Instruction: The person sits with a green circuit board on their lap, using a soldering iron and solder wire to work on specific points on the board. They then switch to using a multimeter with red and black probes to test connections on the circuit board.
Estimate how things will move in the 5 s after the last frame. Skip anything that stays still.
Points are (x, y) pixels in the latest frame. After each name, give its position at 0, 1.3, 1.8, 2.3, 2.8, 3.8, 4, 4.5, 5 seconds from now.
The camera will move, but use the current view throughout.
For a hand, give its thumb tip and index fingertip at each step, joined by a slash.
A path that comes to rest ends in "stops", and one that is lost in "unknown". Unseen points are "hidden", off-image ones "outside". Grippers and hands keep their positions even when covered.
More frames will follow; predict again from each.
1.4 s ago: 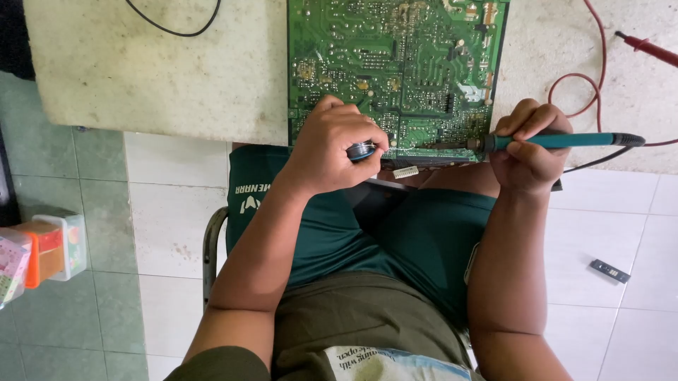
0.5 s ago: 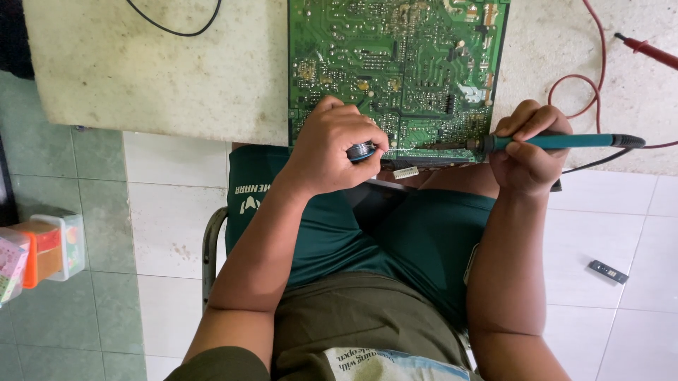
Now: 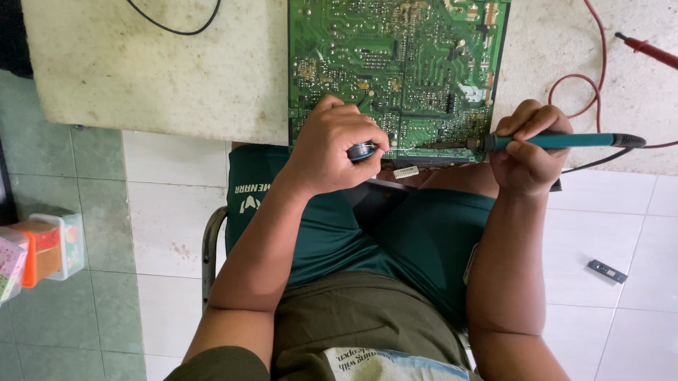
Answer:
teal soldering iron: (530, 142) (530, 138) (531, 139) (530, 139) (530, 139) (548, 123) (546, 122) (543, 125) (538, 128)
blue spool of solder wire: (361, 151) (361, 151) (362, 150) (361, 150) (360, 147) (383, 115) stops
left hand: (381, 145)/(382, 154) (382, 145)/(382, 154) (382, 145)/(382, 154) (380, 145)/(379, 154) (382, 142)/(374, 151) (408, 107)/(400, 109) stops
right hand: (511, 143)/(523, 138) (511, 136)/(522, 135) (509, 135)/(521, 135) (509, 135)/(521, 135) (508, 136)/(521, 135) (547, 126)/(557, 122) (544, 125)/(554, 120) (539, 128)/(547, 121) (531, 125)/(540, 122)

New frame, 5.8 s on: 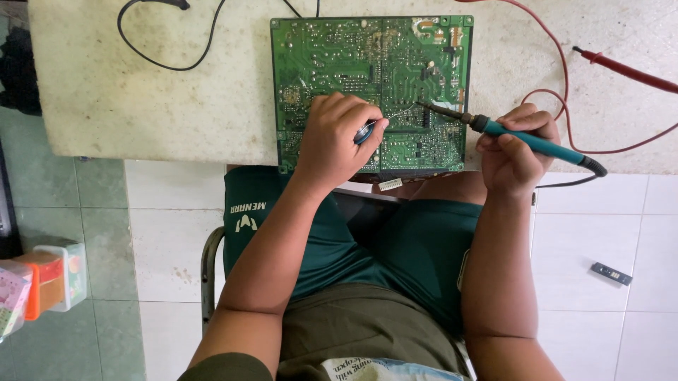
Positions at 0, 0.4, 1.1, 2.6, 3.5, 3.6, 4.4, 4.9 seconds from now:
blue spool of solder wire: (364, 132) (364, 133) (365, 132) (366, 133) (366, 134) (365, 133) (212, 87) (229, 90)
left hand: (387, 121)/(378, 125) (387, 120)/(378, 124) (387, 120)/(378, 125) (387, 121)/(378, 126) (388, 121)/(379, 126) (388, 121)/(379, 126) (227, 64)/(224, 68) (243, 95)/(215, 73)
right hand: (503, 134)/(511, 131) (504, 135)/(511, 131) (502, 134)/(509, 131) (498, 136)/(508, 134) (498, 137)/(507, 134) (498, 136)/(507, 134) (524, 134)/(530, 127) (528, 137)/(531, 129)

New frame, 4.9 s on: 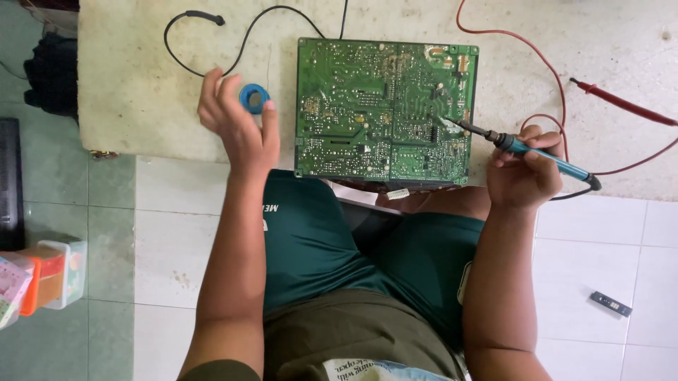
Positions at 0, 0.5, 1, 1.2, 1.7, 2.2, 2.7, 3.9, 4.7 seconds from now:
teal soldering iron: (522, 149) (527, 148) (527, 147) (529, 147) (527, 146) (527, 146) (530, 146) (524, 148) (507, 150)
green circuit board: (385, 112) (385, 112) (385, 109) (384, 111) (378, 113) (378, 113) (368, 116) (405, 101) (407, 103)
left hand: (267, 103)/(243, 82) (341, 192)/(352, 182) (363, 173)/(351, 177) (359, 165)/(348, 175) (345, 154)/(345, 175) (331, 152)/(333, 157) (298, 152)/(302, 158) (354, 72)/(361, 58) (356, 72)/(362, 60)

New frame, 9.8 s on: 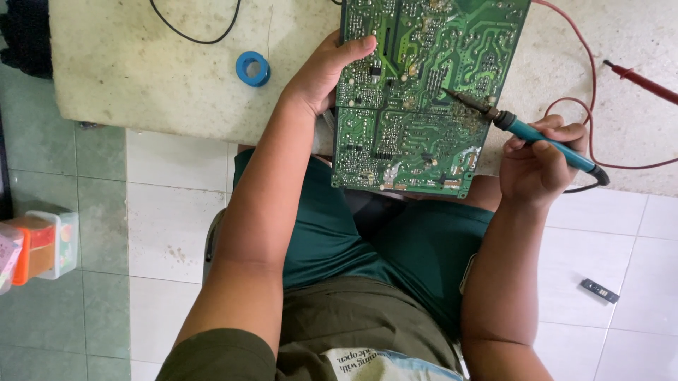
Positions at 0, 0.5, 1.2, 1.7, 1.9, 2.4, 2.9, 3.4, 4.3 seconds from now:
teal soldering iron: (524, 132) (525, 132) (525, 156) stops
right hand: (537, 143)/(550, 139) (538, 142)/(550, 139) (539, 162)/(540, 155) stops

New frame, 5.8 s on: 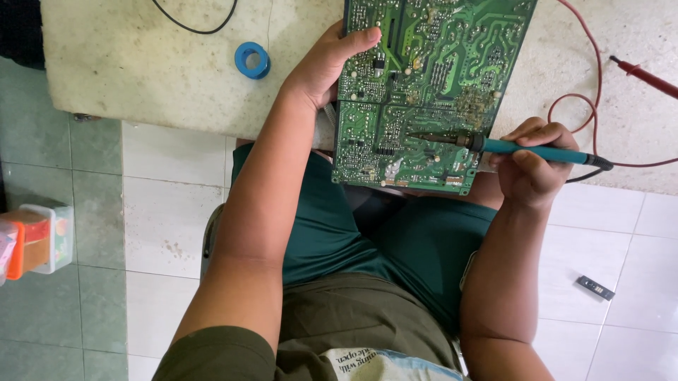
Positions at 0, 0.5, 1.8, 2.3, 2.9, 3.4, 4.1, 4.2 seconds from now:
teal soldering iron: (511, 148) (509, 148) (510, 147) (509, 143) (546, 130) (550, 106) stops
right hand: (515, 149)/(521, 145) (516, 149)/(522, 145) (517, 149)/(523, 144) (517, 146)/(524, 141) (574, 144)/(571, 134) (569, 130)/(579, 126) stops

